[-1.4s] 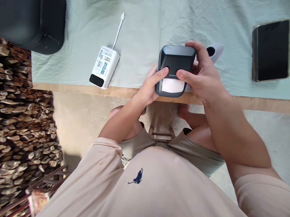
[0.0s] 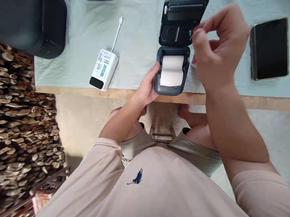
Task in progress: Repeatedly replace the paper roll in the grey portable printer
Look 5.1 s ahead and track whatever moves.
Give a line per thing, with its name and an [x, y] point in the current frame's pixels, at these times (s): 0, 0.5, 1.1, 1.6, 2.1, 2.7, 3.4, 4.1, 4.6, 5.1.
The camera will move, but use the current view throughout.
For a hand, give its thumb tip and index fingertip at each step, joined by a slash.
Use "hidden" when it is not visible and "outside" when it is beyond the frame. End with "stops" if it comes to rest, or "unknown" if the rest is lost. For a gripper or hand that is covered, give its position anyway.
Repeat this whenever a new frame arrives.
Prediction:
white paper roll with narrow core: [173, 64] [176, 69] [273, 20] [239, 38] [236, 45] stops
white paper roll with wide black core: [203, 56] [203, 56] [203, 56] [203, 56] [203, 56] [206, 52] [251, 30] [221, 40] [212, 41] [183, 61]
left hand: [153, 58]/[169, 57] [165, 64]/[171, 66] [157, 61]/[170, 59] [157, 61]/[170, 66] [160, 60]/[171, 65] [159, 60]/[171, 63] [160, 60]/[171, 62] [159, 59]/[171, 64] [158, 60]/[172, 66] [166, 64]/[168, 64]
right hand: [192, 37]/[201, 40] [180, 76]/[173, 63] [273, 17]/[261, 11] [223, 55]/[239, 32] [227, 49]/[249, 20] [200, 66]/[207, 46] [202, 38]/[215, 1] [220, 50]/[236, 18] [186, 54]/[210, 28] [182, 68]/[178, 64]

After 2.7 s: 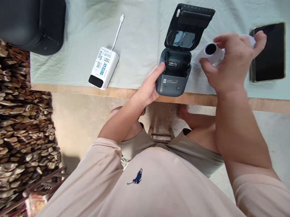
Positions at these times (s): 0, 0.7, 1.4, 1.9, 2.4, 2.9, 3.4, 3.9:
white paper roll with wide black core: [208, 53] [253, 32] [223, 42] [214, 43] [185, 61] [181, 64] [177, 68] [173, 68]
left hand: [160, 60]/[173, 63] [161, 60]/[172, 62] [160, 59]/[172, 65] [159, 60]/[174, 66] [167, 64]/[169, 64] [170, 62]/[173, 66] [167, 61]/[172, 66] [161, 59]/[169, 67]
right hand: [201, 67]/[208, 47] [205, 39]/[218, 3] [222, 51]/[238, 21] [188, 55]/[213, 30] [184, 68]/[180, 64] [181, 73]/[179, 64] [189, 68]/[180, 64] [178, 73]/[175, 77]

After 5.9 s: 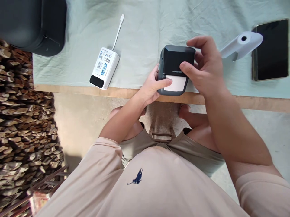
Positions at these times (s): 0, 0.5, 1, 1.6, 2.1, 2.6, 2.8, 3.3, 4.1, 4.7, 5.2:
white paper roll with wide black core: [174, 83] [173, 84] [175, 84] [176, 64] [178, 65] [181, 67] [184, 60] [238, 24] [204, 52] stops
left hand: [176, 76]/[168, 68] [168, 63]/[171, 65] [160, 63]/[170, 63] [160, 61]/[170, 62] [165, 65]/[169, 65] [166, 67]/[171, 65] [162, 65]/[169, 67] [159, 65]/[169, 63] [162, 64]/[170, 62] [163, 65]/[168, 68] [165, 65]/[169, 66]
right hand: [175, 66]/[181, 50] [171, 74]/[185, 41] [177, 68]/[182, 49] [191, 51]/[206, 31] [175, 67]/[183, 61] [186, 71]/[179, 60] [191, 69]/[186, 55] [238, 45]/[237, 23] [196, 65]/[203, 41] [230, 58]/[266, 12] unknown

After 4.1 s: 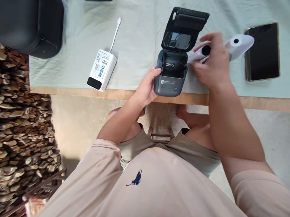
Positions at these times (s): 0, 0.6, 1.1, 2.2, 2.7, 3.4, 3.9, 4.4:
white paper roll with narrow core: [236, 46] [236, 46] hidden [174, 70] [169, 69] [173, 73] [168, 89] [168, 88]
white paper roll with wide black core: [199, 54] [207, 48] stops
left hand: [158, 66]/[166, 64] [160, 66]/[164, 69] [161, 66]/[165, 68] [165, 66]/[168, 68] [167, 69]/[165, 71] [170, 83]/[165, 69] [164, 71]/[164, 67] [163, 64]/[169, 68]
right hand: [192, 66]/[198, 43] [224, 60]/[256, 16] unknown

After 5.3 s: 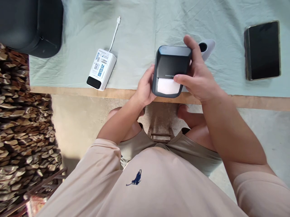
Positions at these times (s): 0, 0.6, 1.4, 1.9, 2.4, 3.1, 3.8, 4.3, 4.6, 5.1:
white paper roll with narrow core: [169, 86] [168, 83] [172, 65] [176, 68] [251, 30] [227, 46] hidden hidden hidden [230, 48]
white paper roll with wide black core: [205, 48] [205, 48] [205, 48] [205, 48] [205, 48] [205, 48] [204, 49] [248, 23] [217, 35] [179, 62]
left hand: [153, 59]/[166, 63] [150, 57]/[164, 62] [153, 63]/[168, 59] [162, 66]/[170, 63] [157, 64]/[168, 59] [157, 64]/[168, 59] [158, 64]/[169, 59] [155, 63]/[172, 60] [159, 63]/[169, 57] [162, 62]/[167, 69]
right hand: [172, 81]/[180, 38] [172, 72]/[183, 32] [187, 41]/[191, 55] [179, 76]/[174, 66] [179, 67]/[191, 46] [217, 61]/[232, 35] [191, 58]/[196, 47] [243, 36]/[264, 8] [215, 40]/[214, 22] [176, 70]/[183, 67]

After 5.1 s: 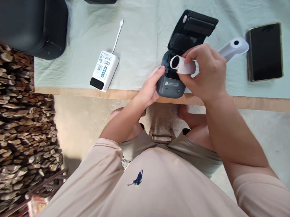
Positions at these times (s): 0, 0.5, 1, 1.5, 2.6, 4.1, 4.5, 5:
white paper roll with wide black core: [182, 64] [176, 68] [170, 68] [172, 69] [173, 84] [171, 86] [175, 67] [176, 70]
left hand: [164, 64]/[170, 70] [166, 61]/[169, 69] [165, 67]/[167, 70] [169, 73]/[165, 72] [175, 80]/[167, 70] [154, 67]/[168, 62] [156, 67]/[169, 60] [165, 69]/[169, 69]
right hand: [178, 71]/[185, 68] [175, 70]/[174, 72] [169, 76]/[168, 82] [168, 81]/[171, 86] [178, 68]/[184, 48] [173, 79]/[183, 42] [226, 17]/[212, 46] [182, 73]/[177, 65]

